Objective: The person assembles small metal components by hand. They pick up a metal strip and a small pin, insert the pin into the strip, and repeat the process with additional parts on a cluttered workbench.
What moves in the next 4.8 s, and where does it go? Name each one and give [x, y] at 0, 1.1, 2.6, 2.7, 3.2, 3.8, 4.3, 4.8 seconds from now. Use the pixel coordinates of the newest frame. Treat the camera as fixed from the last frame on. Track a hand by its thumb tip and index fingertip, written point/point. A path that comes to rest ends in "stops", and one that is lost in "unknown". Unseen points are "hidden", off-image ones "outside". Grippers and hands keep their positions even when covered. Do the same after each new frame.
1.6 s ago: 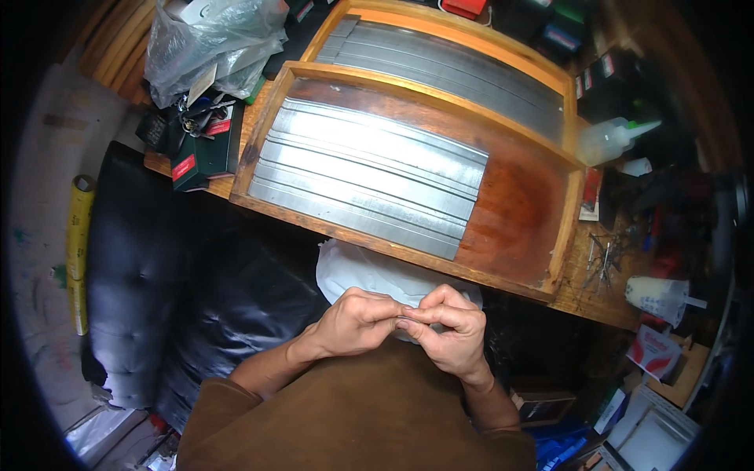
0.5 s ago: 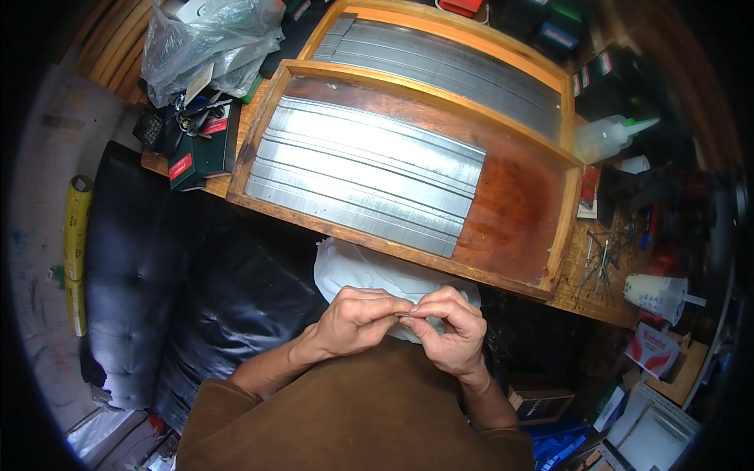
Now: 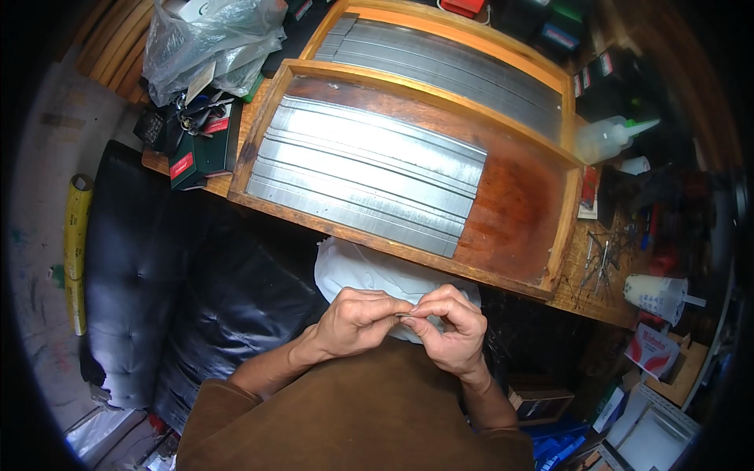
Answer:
right hand: [405, 319]/[414, 312] [401, 326]/[402, 316] [396, 330]/[396, 313] [397, 330]/[397, 315] [400, 328]/[400, 316] [401, 328]/[405, 320] stops

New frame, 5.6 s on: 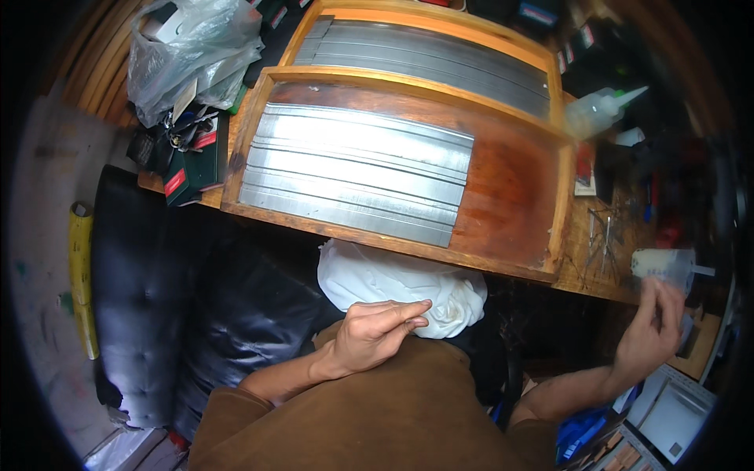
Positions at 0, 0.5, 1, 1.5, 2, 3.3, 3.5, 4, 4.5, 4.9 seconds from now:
flat metal strip of stacked needles: [415, 317] [414, 322] [411, 324] [410, 325] [412, 323] [610, 277] [575, 308] [418, 319] [421, 308] [431, 302]
left hand: [420, 321]/[429, 303] [413, 323]/[427, 303] [410, 326]/[423, 312] [409, 326]/[424, 313] [412, 326]/[427, 310] [419, 313]/[425, 300] [422, 318]/[428, 305] [423, 320]/[424, 315] [427, 293]/[430, 292] [445, 284]/[443, 285]
right hand: [644, 286]/[644, 283] [418, 325]/[421, 317] [411, 328]/[414, 318] [410, 329]/[413, 319] [414, 326]/[417, 317] [637, 265]/[637, 260] [600, 290]/[598, 290] [417, 310]/[421, 295] [419, 361]/[419, 350] [413, 347]/[413, 336]

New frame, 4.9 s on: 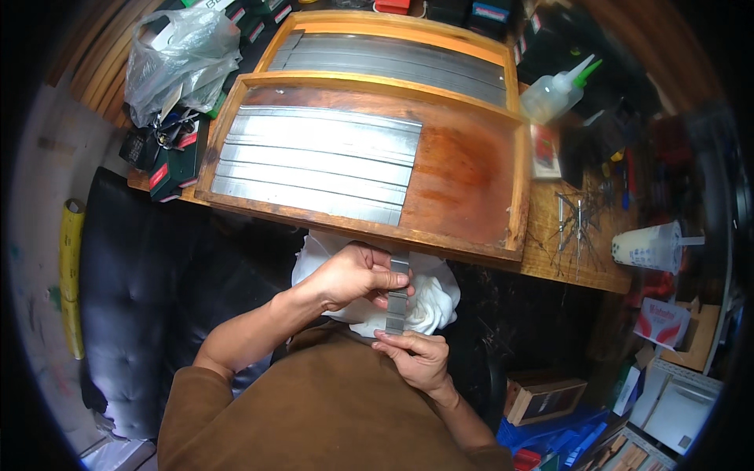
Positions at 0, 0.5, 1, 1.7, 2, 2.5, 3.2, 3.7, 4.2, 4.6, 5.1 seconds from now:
flat metal strip of stacked needles: [397, 296] [402, 297] [497, 293] [392, 314] [392, 314] [397, 312] [391, 296] [387, 314] [382, 324] [380, 315] [379, 309]
left hand: [408, 275]/[409, 278] [411, 289]/[410, 294] [428, 299]/[431, 281] [400, 281]/[409, 281] [396, 272]/[408, 280] [401, 285]/[413, 279] [403, 278]/[403, 282] [399, 299]/[392, 309] [397, 305]/[402, 312] [394, 295]/[399, 302] [391, 290]/[396, 296]
right hand: [381, 343]/[381, 332] [392, 336]/[387, 330] [464, 321]/[461, 320] [387, 357]/[383, 354] [388, 358]/[383, 355] [388, 356]/[385, 353] [372, 345]/[369, 336] [410, 297]/[403, 302] [386, 289]/[383, 286] [387, 281]/[380, 274] [386, 278]/[379, 273]

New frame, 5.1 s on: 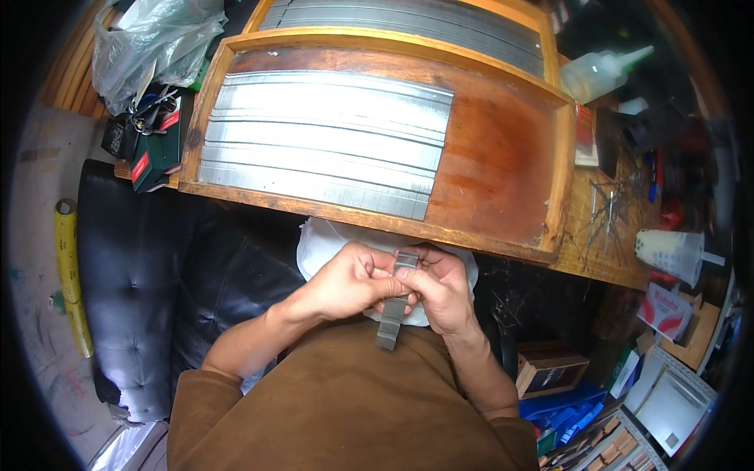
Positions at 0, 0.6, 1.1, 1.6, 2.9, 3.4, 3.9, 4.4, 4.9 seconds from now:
flat metal strip of stacked needles: [396, 301] [394, 294] [391, 319] [391, 322] [394, 321] [398, 316] [406, 321] [404, 324] [405, 304]
thin metal pin: hidden hidden hidden hidden hidden [605, 266] [440, 348] hidden hidden
left hand: [410, 281]/[415, 287] [411, 271]/[416, 276] [404, 304]/[411, 304] [404, 305]/[409, 308] [408, 303]/[403, 313] [414, 300]/[416, 300] [421, 306]/[426, 308] [420, 309]/[422, 312] [418, 284]/[423, 279]
right hand: [404, 267]/[396, 259] [406, 257]/[399, 254] [409, 287]/[410, 267] [408, 288]/[411, 272] [418, 285]/[416, 283] [645, 241]/[639, 241] [452, 304]/[451, 305] [425, 288]/[424, 286] [406, 367]/[408, 353]

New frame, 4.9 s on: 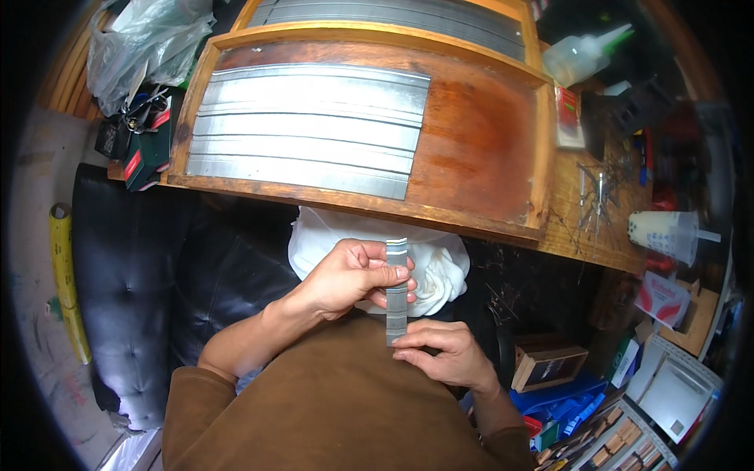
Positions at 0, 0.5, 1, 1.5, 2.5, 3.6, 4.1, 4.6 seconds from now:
flat metal strip of stacked needles: [396, 292] [396, 276] [397, 273] [397, 271] [394, 258] stops
left hand: [408, 271]/[413, 266] [413, 253]/[413, 255] [408, 264]/[414, 261] [405, 284]/[406, 286] [395, 274]/[394, 276] [395, 277]/[400, 264] [398, 281]/[402, 268] [392, 279]/[396, 273]
right hand: [399, 356]/[400, 343] [374, 334]/[374, 322] [377, 329]/[375, 319] [376, 330]/[375, 320] [393, 267]/[405, 266] [406, 293]/[400, 273] [419, 284]/[414, 270] [411, 285]/[407, 269]

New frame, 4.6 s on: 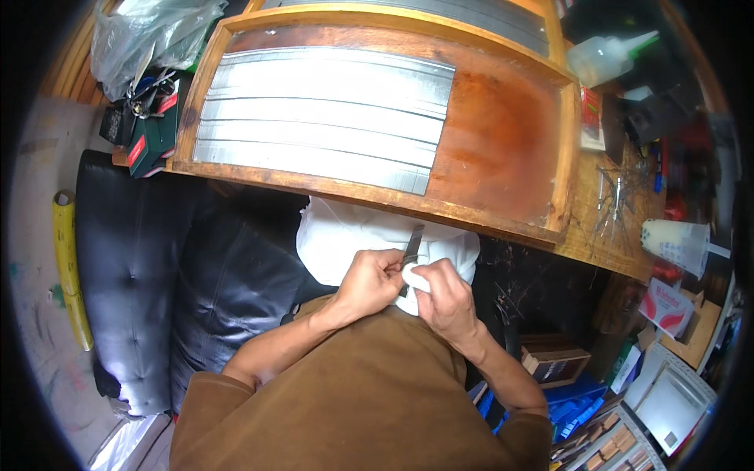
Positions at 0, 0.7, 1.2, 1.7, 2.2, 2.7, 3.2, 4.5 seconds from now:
flat metal strip of stacked needles: [410, 257] [407, 277] [412, 283] [408, 268] [404, 276] [401, 289] [396, 303] [392, 295]
left hand: [402, 275]/[406, 269] [419, 291]/[422, 278] [424, 275]/[429, 277] [424, 252]/[422, 252] [420, 253]/[421, 257] [419, 268]/[420, 271] [413, 284]/[416, 287] [400, 294]/[407, 292]
right hand: [421, 281]/[419, 265] [414, 342]/[432, 330] [392, 341]/[391, 329] [385, 328]/[387, 319] [416, 238]/[408, 239] [412, 249]/[406, 253] [405, 262]/[401, 266] [396, 288]/[390, 267]

